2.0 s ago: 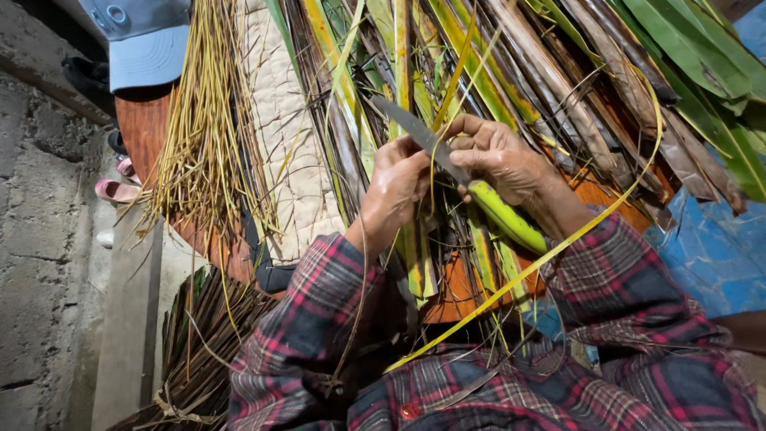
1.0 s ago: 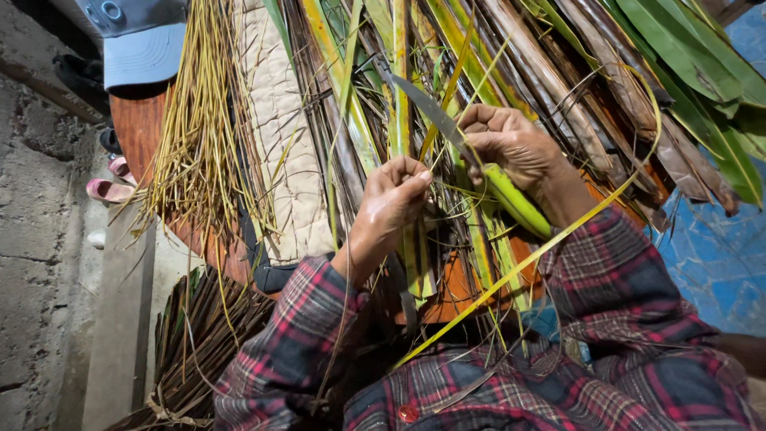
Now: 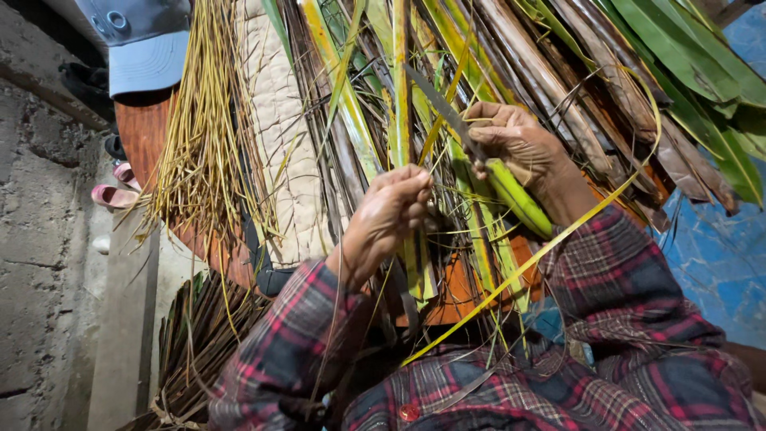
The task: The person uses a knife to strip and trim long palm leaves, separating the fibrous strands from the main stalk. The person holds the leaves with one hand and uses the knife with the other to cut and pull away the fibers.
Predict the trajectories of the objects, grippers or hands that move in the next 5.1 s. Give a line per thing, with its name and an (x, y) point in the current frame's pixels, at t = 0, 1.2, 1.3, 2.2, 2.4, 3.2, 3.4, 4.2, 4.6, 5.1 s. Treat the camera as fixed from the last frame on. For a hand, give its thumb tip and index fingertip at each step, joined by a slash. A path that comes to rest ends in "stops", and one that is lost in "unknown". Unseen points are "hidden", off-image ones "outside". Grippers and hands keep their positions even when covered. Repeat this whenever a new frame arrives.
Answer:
knife with lime-green handle: (481, 153) (460, 179) (462, 178) (490, 144) (484, 153) (489, 142) (475, 167) (475, 161) (490, 128) (467, 170)
thin yellow palm leaf midrib: (445, 148) (437, 151) (438, 150) (428, 184) (441, 159) (440, 164) (447, 157) (440, 167) (434, 165) (437, 149)
left hand: (428, 173)/(430, 179) (431, 161)/(432, 163) (432, 163)/(431, 164) (404, 222)/(401, 225) (420, 190)/(420, 193) (426, 191)/(427, 195) (436, 177)/(440, 182) (427, 195)/(427, 203) (416, 195)/(415, 203) (429, 162)/(432, 168)
right hand: (468, 134)/(464, 123) (450, 157)/(440, 140) (453, 159)/(443, 143) (485, 125)/(476, 108) (475, 132)/(468, 114) (482, 123)/(477, 106) (463, 143)/(456, 124) (465, 142)/(458, 131) (486, 113)/(482, 98) (457, 151)/(444, 132)

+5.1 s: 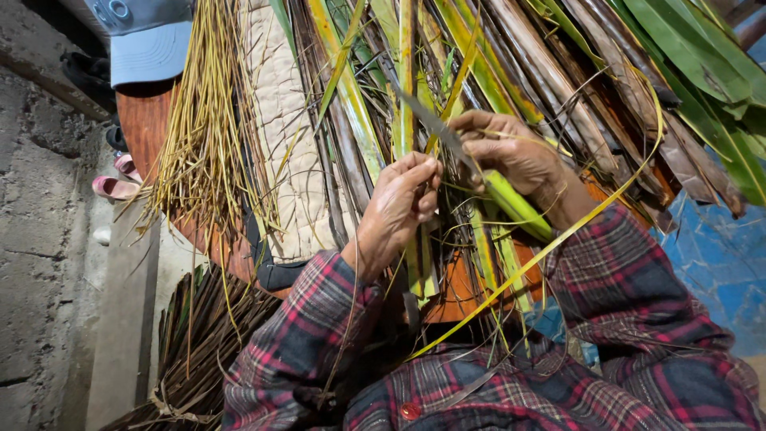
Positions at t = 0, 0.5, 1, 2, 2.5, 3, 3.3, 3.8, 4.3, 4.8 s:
knife with lime-green handle: (474, 166) (470, 177) (470, 179) (470, 174) (464, 181) (484, 145) (470, 173) (477, 172) (505, 141) (493, 166)
thin yellow palm leaf midrib: (444, 145) (439, 147) (438, 145) (439, 145) (440, 146) (443, 152) (441, 150) (443, 154) (461, 147) (435, 126)
left hand: (435, 157)/(438, 164) (433, 158)/(435, 164) (436, 159)/(439, 166) (435, 163)/(435, 166) (434, 162)/(436, 161) (425, 181)/(428, 182) (432, 169)/(434, 171) (431, 173)/(434, 177) (440, 175)/(444, 179) (431, 113)/(431, 115)
right hand: (464, 147)/(452, 127) (455, 156)/(440, 138) (456, 159)/(442, 140) (456, 152)/(445, 135) (451, 162)/(440, 142) (480, 121)/(473, 101) (461, 150)/(449, 136) (465, 142)/(455, 126) (498, 104)/(495, 86) (480, 127)/(464, 116)

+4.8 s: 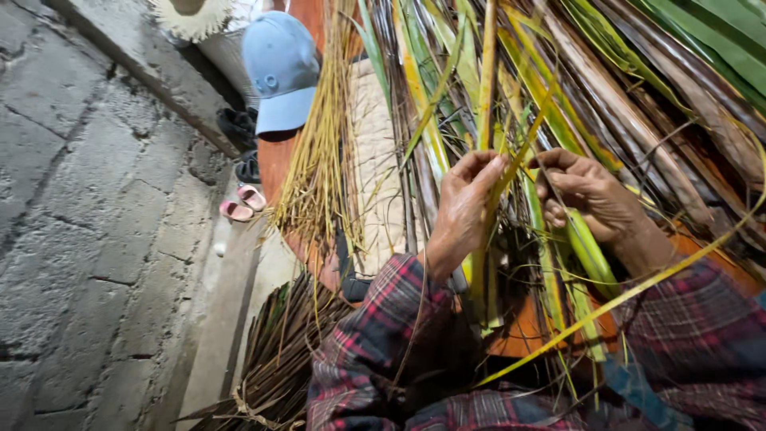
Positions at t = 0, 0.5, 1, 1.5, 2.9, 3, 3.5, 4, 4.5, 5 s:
knife with lime-green handle: (563, 210) (585, 179) (592, 179) (549, 211) (537, 221) (535, 221) (536, 222) (538, 207) (544, 184) (540, 176)
thin yellow palm leaf midrib: (507, 171) (485, 145) (434, 135) (473, 178) (509, 188) (508, 188) (496, 200) (473, 221) (447, 245) (439, 243)
left hand: (504, 161)/(504, 163) (462, 135)/(462, 135) (427, 140)/(429, 139) (488, 175)/(487, 170) (492, 200)/(496, 202) (493, 203)/(495, 205) (490, 208)/(496, 213) (470, 231)/(474, 234) (440, 254)/(445, 256) (436, 248)/(433, 254)
right hand: (551, 174)/(536, 164) (589, 158)/(594, 143) (595, 150)/(591, 137) (539, 185)/(529, 166) (526, 197)/(518, 182) (523, 200)/(517, 184) (521, 198)/(514, 185) (530, 181)/(524, 175) (536, 157)/(536, 150) (530, 152)/(532, 145)

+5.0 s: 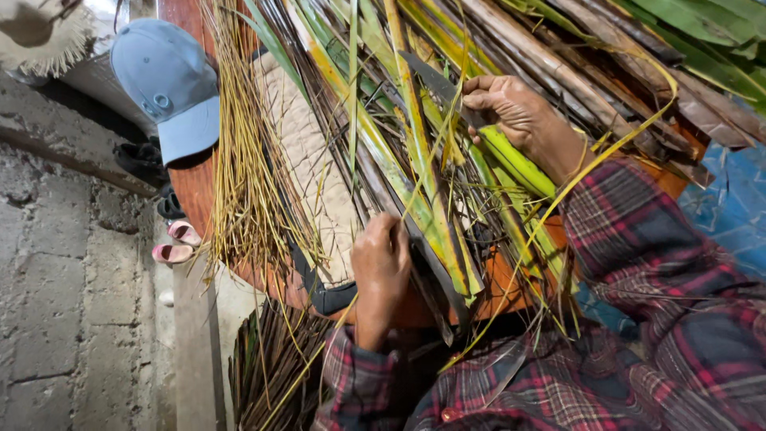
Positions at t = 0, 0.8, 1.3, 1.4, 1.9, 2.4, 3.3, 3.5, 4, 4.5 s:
knife with lime-green handle: (478, 123) (462, 159) (464, 162) (466, 162) (468, 154) (478, 141) (478, 138) (470, 147) (467, 153) (486, 129)
thin yellow palm leaf midrib: (400, 220) (418, 143) (426, 143) (428, 144) (429, 149) (425, 156) (422, 153) (425, 147) stops
left hand: (398, 227)/(398, 234) (418, 152)/(423, 150) (426, 154)/(426, 153) (426, 154)/(427, 154) (423, 157)/(427, 158) (422, 166)/(424, 166) (415, 158)/(417, 158) (420, 154)/(423, 152) (419, 156)/(423, 153) (420, 165)/(423, 163)
right hand: (462, 101)/(462, 93) (447, 141)/(444, 125) (447, 146)/(443, 129) (449, 144)/(445, 129) (454, 135)/(448, 122) (468, 119)/(463, 108) (468, 115)/(463, 103) (456, 126)/(455, 115) (451, 134)/(449, 122) (473, 107)/(469, 98)

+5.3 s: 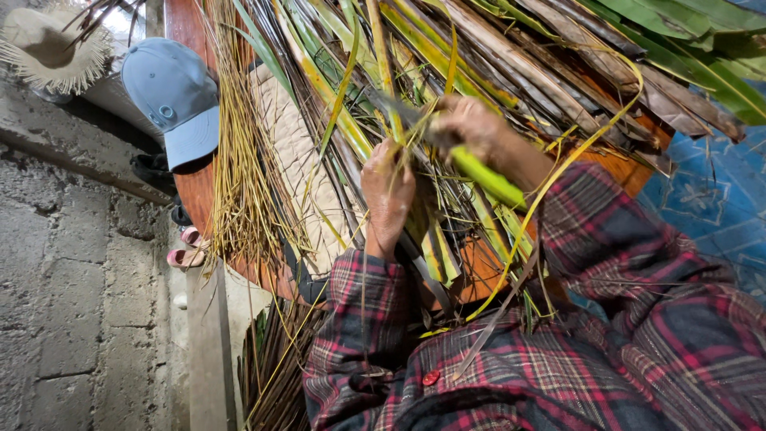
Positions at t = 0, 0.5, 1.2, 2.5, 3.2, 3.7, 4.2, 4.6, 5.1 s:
knife with lime-green handle: (448, 146) (449, 139) (444, 148) (437, 162) (442, 154) (467, 114) (452, 143) (455, 143) (466, 129)
right hand: (430, 124)/(427, 107) (436, 117)/(433, 95) (419, 151)/(427, 95) (419, 160)/(403, 129) (420, 149)/(405, 119) (447, 96)/(442, 78) (429, 141)/(411, 110) (432, 125)/(418, 113) (438, 110)/(433, 83)

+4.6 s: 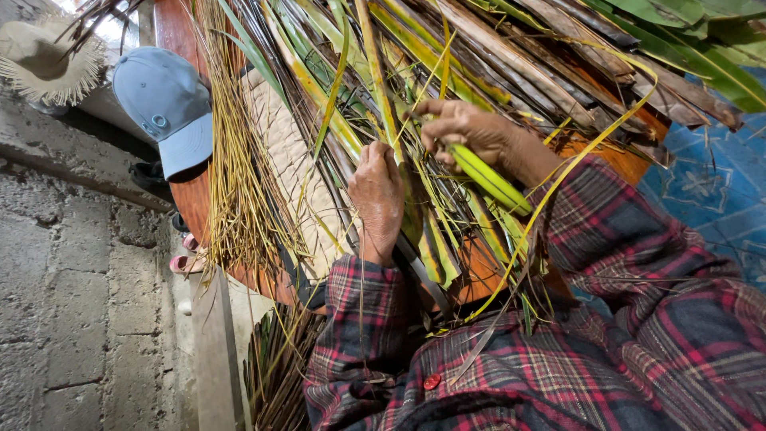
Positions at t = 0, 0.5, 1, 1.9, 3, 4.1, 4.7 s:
knife with lime-green handle: (448, 141) (458, 127) (506, 91) (490, 116) (439, 146) (394, 131) (403, 147)
thin yellow palm leaf midrib: (394, 140) (395, 138) (416, 113) (420, 110) (424, 177) hidden hidden
left hand: (386, 153)/(390, 154) (384, 147)/(384, 153) (390, 145)/(387, 144) (385, 151)/(379, 134) (442, 181)/(450, 164) (321, 178)/(320, 171) (294, 134)/(288, 124)
right hand: (423, 124)/(409, 113) (428, 109)/(423, 81) (512, 54)/(476, 50) (475, 78)/(465, 90) (398, 127)/(379, 125) (379, 132)/(376, 133) (380, 157)/(377, 141)

